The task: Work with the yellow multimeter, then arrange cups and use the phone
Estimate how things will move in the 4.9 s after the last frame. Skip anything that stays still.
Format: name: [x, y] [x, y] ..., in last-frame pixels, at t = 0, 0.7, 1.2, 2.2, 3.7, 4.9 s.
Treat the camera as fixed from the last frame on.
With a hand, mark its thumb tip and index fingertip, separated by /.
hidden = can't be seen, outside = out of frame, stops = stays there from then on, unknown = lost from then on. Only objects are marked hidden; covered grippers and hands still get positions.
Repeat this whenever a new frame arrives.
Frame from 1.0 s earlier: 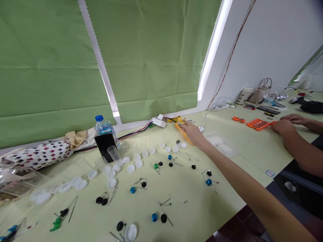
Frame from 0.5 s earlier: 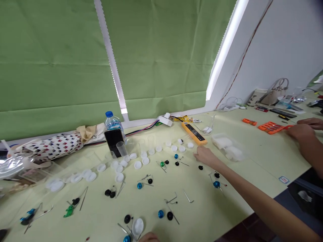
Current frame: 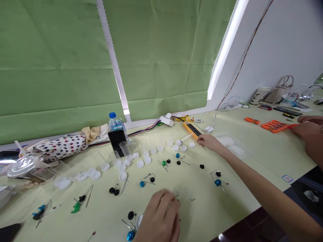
thin metal rod: [188, 137] [208, 123] [196, 123] [193, 126] [192, 128] hidden
left hand: [179, 203]/[186, 195] [190, 134]/[188, 131] [193, 134]/[191, 131] [184, 138]/[189, 125] [184, 136]/[184, 125] [184, 137]/[186, 132]
right hand: [200, 142]/[199, 144] [210, 121]/[209, 122] [196, 122]/[195, 122] [196, 128]/[196, 129] [194, 125]/[193, 125] [189, 132]/[182, 126]

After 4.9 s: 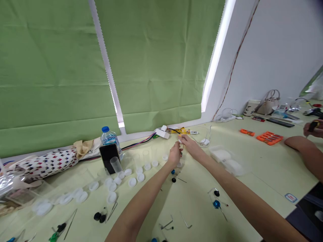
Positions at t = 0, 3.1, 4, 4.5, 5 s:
right hand: [185, 145]/[177, 139] [117, 172]/[107, 163] [118, 155]/[118, 157] unknown

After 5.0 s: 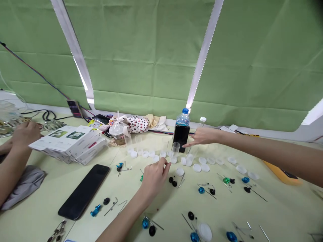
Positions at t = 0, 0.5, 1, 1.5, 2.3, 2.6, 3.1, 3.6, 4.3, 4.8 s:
left hand: [168, 163]/[165, 167] [166, 164]/[164, 167] [165, 164]/[163, 167] [165, 163]/[162, 168] [165, 166]/[163, 171] stops

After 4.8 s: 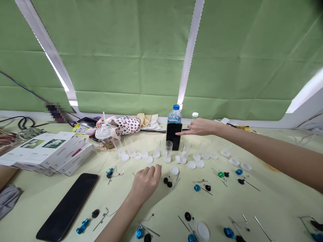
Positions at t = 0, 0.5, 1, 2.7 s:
right hand: [194, 126]/[178, 132] [197, 124]/[179, 130] [196, 124]/[179, 131] [191, 130]/[177, 138]

